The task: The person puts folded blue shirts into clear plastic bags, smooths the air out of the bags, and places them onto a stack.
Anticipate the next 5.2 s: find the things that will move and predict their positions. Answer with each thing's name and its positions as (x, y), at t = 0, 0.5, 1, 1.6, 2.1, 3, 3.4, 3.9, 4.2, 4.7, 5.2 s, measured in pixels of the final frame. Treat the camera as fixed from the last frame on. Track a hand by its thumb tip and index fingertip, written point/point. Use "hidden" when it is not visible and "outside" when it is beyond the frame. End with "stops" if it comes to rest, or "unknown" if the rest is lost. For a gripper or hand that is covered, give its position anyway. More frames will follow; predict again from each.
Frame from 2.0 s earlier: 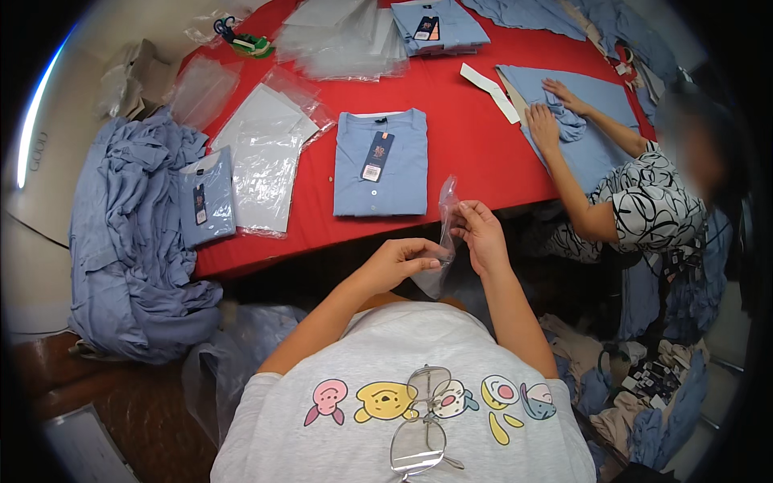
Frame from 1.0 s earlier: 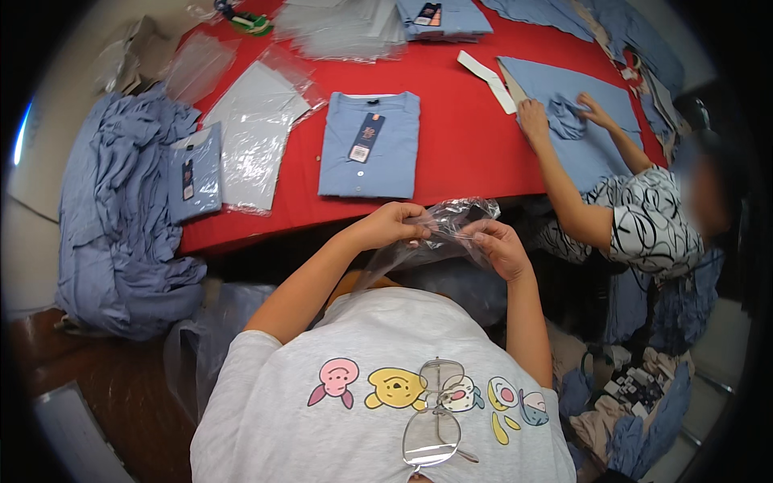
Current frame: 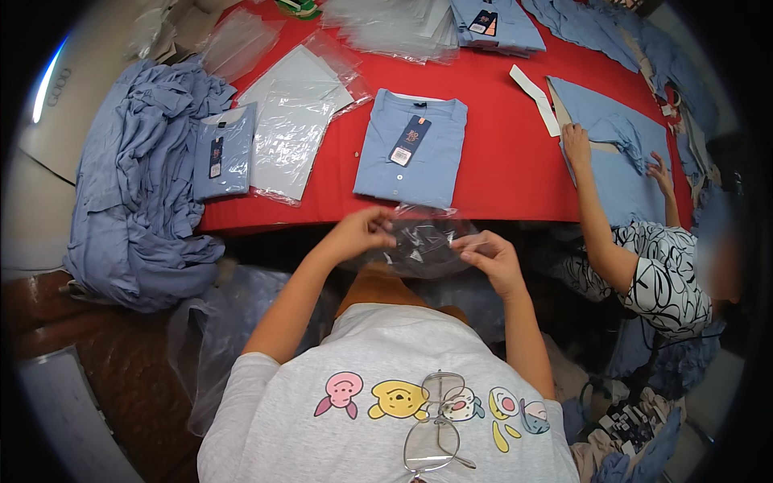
folded blue shirt with tag: (412, 150) (421, 164) (422, 178) stops
clear plastic bag: (420, 244) (403, 263) (437, 275) (417, 246) (406, 249) (410, 258) (418, 261) (416, 256) (413, 245) (401, 247) (414, 259)
left hand: (391, 237)/(392, 219) (397, 123)/(401, 107) (424, 277)/(435, 249) (377, 234)/(374, 236) (354, 209)/(351, 214) (380, 203)/(377, 203) (381, 210)/(379, 209) (377, 206)/(372, 204) (374, 202)/(371, 199) (374, 180)/(369, 177) (371, 230)/(371, 231)
right hand: (462, 256)/(466, 251) (433, 283)/(424, 280) (451, 273)/(439, 270) (463, 218)/(466, 217) (452, 225)/(454, 223) (460, 252)/(462, 249) (479, 246)/(481, 245) (478, 219)/(482, 220) (473, 227)/(479, 227) (467, 213)/(473, 210) (471, 233)/(477, 233)

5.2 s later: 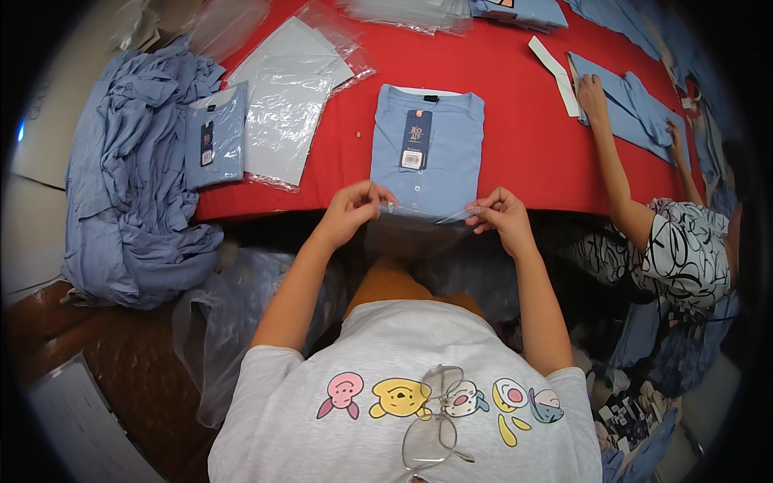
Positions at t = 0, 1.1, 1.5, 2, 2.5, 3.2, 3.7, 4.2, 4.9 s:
left hand: (377, 205)/(377, 206) (402, 243)/(393, 245) (401, 226)/(396, 229) (373, 212)/(371, 208) (365, 188)/(364, 187) (358, 191)/(357, 188) (372, 178)/(373, 171) (387, 219)/(389, 213) (370, 219)/(367, 213)
right hand: (480, 205)/(486, 205) (478, 246)/(481, 240) (480, 202)/(485, 198) (470, 202)/(472, 200) (466, 204)/(471, 201) (465, 213)/(470, 207) (473, 207)/(480, 207) (470, 205)/(471, 202) (463, 204)/(467, 202)

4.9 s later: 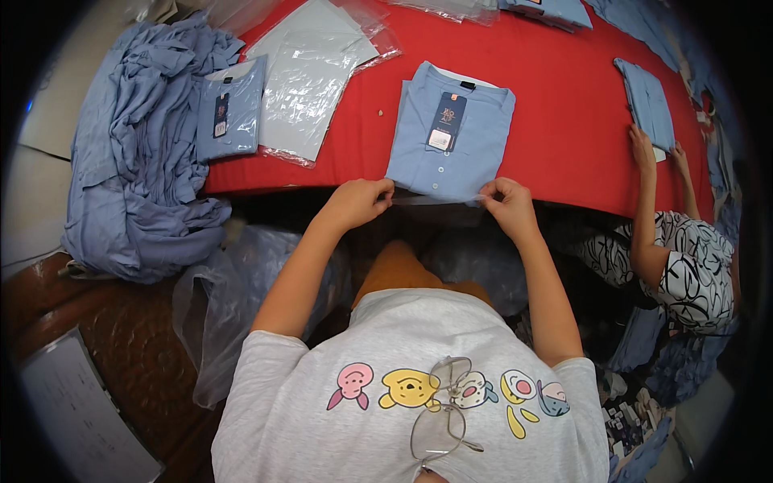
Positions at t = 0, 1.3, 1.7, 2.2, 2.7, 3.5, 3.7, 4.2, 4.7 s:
folded blue shirt with tag: (451, 133) (451, 133) (453, 136) (439, 140) stops
clear plastic bag: (437, 210) (423, 199) (429, 201) (433, 207) (436, 201) (436, 205) (436, 208) (438, 204) (432, 196)
left hand: (387, 203)/(384, 197) (384, 150)/(384, 147) (399, 154)/(395, 151) (388, 162)/(384, 158) (385, 163)/(380, 162) (402, 216)/(401, 210) (405, 213)/(399, 208) (394, 211)/(393, 207) (386, 193)/(381, 188)
right hand: (483, 198)/(487, 196) (478, 200)/(485, 198) (486, 189)/(492, 190) (485, 184)/(491, 184) (489, 174)/(493, 173) (479, 169)/(475, 169) stops

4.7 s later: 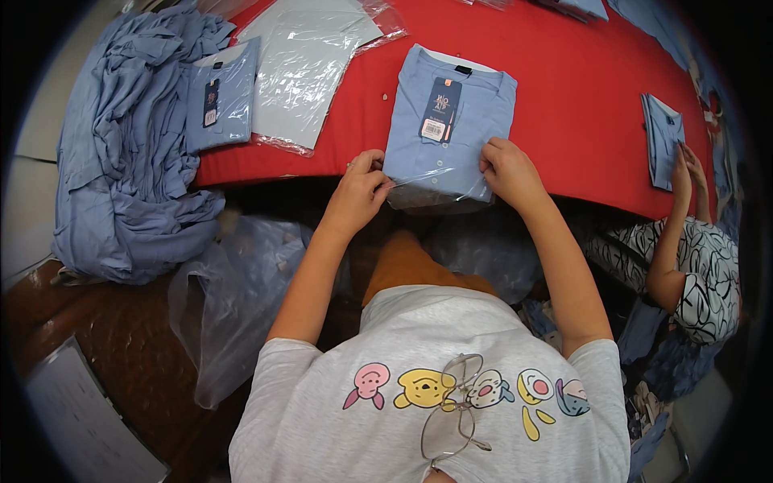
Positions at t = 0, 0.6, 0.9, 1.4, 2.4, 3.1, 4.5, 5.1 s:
clear plastic bag: (441, 190) (440, 190) (440, 194) (438, 192) (438, 188) (440, 184) (453, 175) (464, 159)
left hand: (391, 186)/(385, 180) (392, 184)/(387, 179) (388, 181)/(386, 175) (390, 178)/(389, 175) (385, 168)/(385, 163) (391, 166)/(387, 161) (409, 144)/(406, 129) (420, 127)/(413, 120)
right hand: (490, 166)/(490, 164) (491, 166)/(491, 165) (494, 170)/(493, 167) (495, 180)/(495, 176) (498, 183)/(498, 180) (499, 176)/(503, 171) (512, 158)/(518, 157) (525, 140)/(529, 138)

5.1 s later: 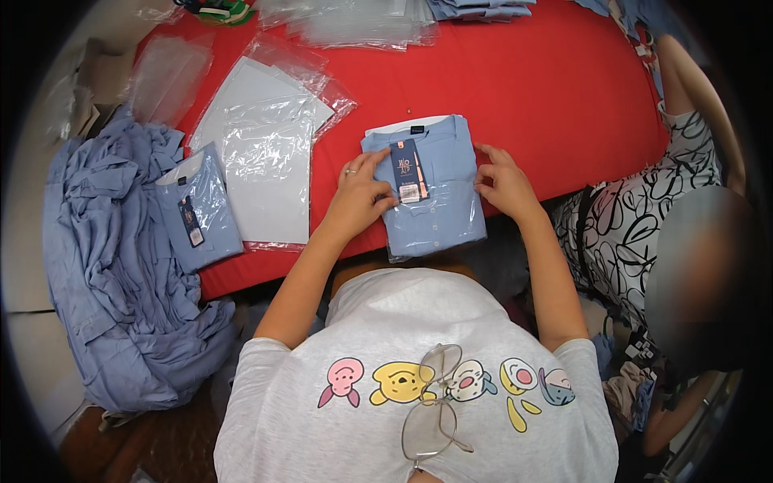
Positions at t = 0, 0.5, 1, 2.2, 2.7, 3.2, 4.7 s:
folded blue shirt with tag: (426, 187) (423, 190) (419, 191) (421, 150) (416, 114) (417, 137) (417, 137)
clear plastic bag: (435, 219) (423, 196) (419, 188) (419, 137) (419, 137) (420, 149) (417, 158)
left hand: (392, 205)/(384, 200) (383, 181)/(377, 176) (363, 148)/(349, 141) (432, 210)/(453, 179) (423, 191)/(427, 178) (420, 121)/(419, 88) (428, 260)/(432, 201)
right hand: (481, 186)/(484, 183) (468, 164)/(470, 162) (476, 144)/(474, 142) (446, 214)/(443, 224) (434, 243)/(435, 255) (421, 120)/(429, 89) (457, 235)/(453, 225)

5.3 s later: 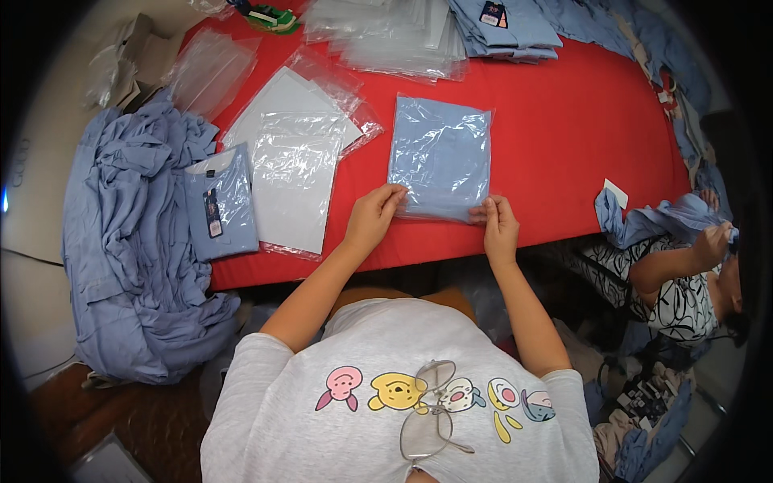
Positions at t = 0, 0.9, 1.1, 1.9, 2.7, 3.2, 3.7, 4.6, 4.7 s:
folded blue shirt with tag: (441, 159) (443, 152) (443, 152) (438, 155) (463, 170) (435, 180) (162, 184) (205, 202) (208, 198)
clear plastic bag: (441, 159) (443, 152) (443, 152) (438, 155) (463, 170) (435, 180) (162, 184) (205, 202) (208, 198)
clear plastic bag with white sheet: (294, 185) (294, 185) (294, 185) (294, 185) (294, 185) (294, 185) (294, 185) (297, 183) (315, 182)
left hand: (399, 197)/(404, 193) (452, 163)/(455, 130) (456, 165)/(458, 132) (429, 172)/(384, 146) (441, 176)/(425, 142) (413, 201)/(408, 190) (204, 229)/(190, 212) (275, 214)/(241, 177) (293, 206)/(261, 162)
right hand: (489, 199)/(481, 203) (455, 163)/(462, 136) (457, 164)/(464, 137) unknown

